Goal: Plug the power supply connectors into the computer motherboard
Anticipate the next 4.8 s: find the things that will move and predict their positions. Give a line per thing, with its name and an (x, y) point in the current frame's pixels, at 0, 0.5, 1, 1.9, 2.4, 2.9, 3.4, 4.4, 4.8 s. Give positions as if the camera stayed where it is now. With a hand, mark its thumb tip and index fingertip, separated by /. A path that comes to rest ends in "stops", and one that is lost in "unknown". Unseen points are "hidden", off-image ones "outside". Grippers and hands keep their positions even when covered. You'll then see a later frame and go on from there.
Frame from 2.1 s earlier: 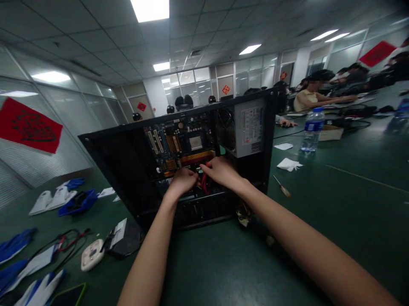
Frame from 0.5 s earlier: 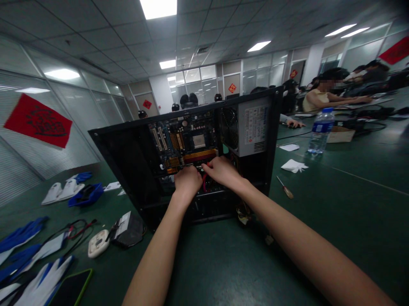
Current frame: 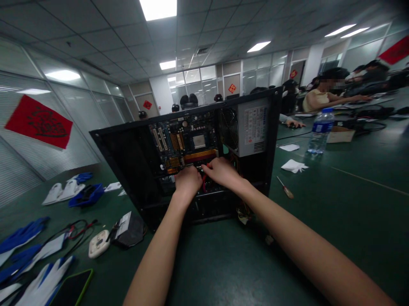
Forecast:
right hand: (202, 166)/(208, 174) (203, 166)/(209, 174) (204, 168)/(209, 175) (206, 171)/(205, 173) (206, 171)/(203, 173) (204, 172)/(201, 173) (205, 170)/(203, 172) (196, 170)/(198, 181) (196, 172)/(200, 185)

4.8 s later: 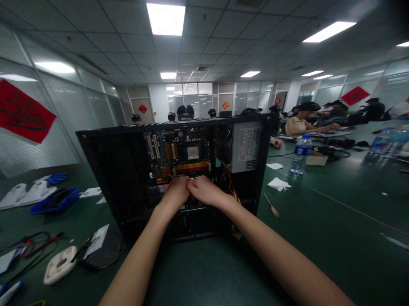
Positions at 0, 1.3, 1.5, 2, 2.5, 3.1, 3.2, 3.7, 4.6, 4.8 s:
black 24-pin power connector with multicolored wires: (190, 184) (197, 197) (199, 199) (186, 202) (172, 221) (163, 208) (168, 199) (179, 186) (198, 168) (197, 170)
left hand: (187, 186)/(192, 190) (190, 193)/(192, 195) (194, 194)/(194, 197) (187, 196)/(192, 189) (170, 232)/(185, 219) (169, 217)/(178, 209) (174, 210)/(181, 207) (182, 194)/(184, 190) (198, 173)/(195, 157) (198, 173)/(196, 156)
right hand: (187, 184)/(191, 198) (192, 189)/(204, 197) (195, 192)/(205, 198) (199, 156)/(206, 174) (197, 158)/(205, 174) (184, 183)/(190, 194) (185, 191)/(182, 201) (172, 191)/(184, 197) (200, 154)/(203, 161) (190, 166)/(194, 169)

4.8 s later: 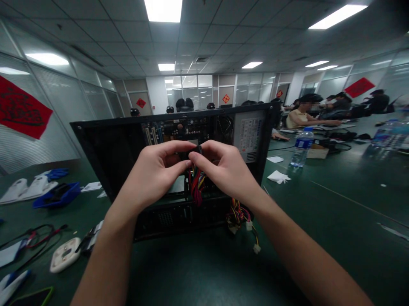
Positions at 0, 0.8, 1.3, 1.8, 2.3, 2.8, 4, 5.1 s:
black 24-pin power connector with multicolored wires: (197, 162) (198, 159) (201, 152) (200, 154) (191, 175) (191, 177) (194, 177) (193, 181)
left hand: (197, 164)/(195, 148) (197, 169)/(203, 138) (200, 161)/(199, 155) (200, 161)/(197, 173) (184, 172)/(184, 182) (188, 177)/(188, 185) (190, 174)/(188, 177) (190, 179)/(191, 183)
right hand: (189, 156)/(193, 161) (198, 146)/(193, 154) (206, 138)/(201, 147) (201, 141)/(197, 148) (194, 159)/(199, 169) (192, 165)/(199, 174) (193, 168)/(200, 177) (194, 174)/(191, 176)

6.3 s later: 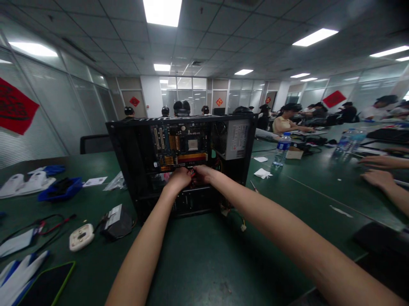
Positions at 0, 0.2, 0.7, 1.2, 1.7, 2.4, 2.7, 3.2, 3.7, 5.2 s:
black 24-pin power connector with multicolored wires: (193, 174) (193, 175) (193, 173) (194, 169) (193, 171) (193, 172) (194, 175) (199, 179) (180, 169) (186, 158)
left hand: (192, 173)/(191, 178) (191, 172)/(190, 178) (191, 172)/(190, 178) (193, 171)/(191, 176) (192, 175)/(193, 178) (192, 175)/(194, 179) (192, 178)/(192, 183) (201, 174)/(196, 183) (189, 153)/(188, 160) (194, 165)/(191, 152)

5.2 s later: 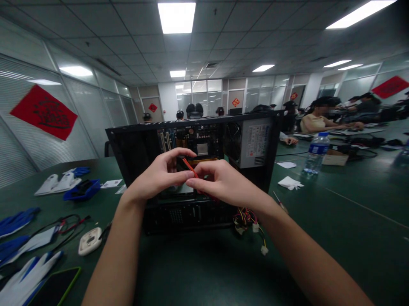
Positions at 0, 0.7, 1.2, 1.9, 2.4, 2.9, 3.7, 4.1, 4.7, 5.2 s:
black 24-pin power connector with multicolored wires: (188, 167) (195, 158) (204, 158) (207, 158) (213, 159) (215, 160) (199, 179) stops
left hand: (196, 176)/(196, 159) (192, 153)/(191, 148) (203, 157)/(201, 148) (205, 161)/(206, 146) (206, 166)/(211, 148) (208, 167)/(209, 182) (198, 180)/(198, 187) stops
right hand: (187, 183)/(192, 189) (195, 162)/(199, 176) (199, 154)/(204, 168) (202, 153)/(205, 166) (201, 157)/(205, 165) (204, 151)/(209, 163) (201, 170)/(205, 179) stops

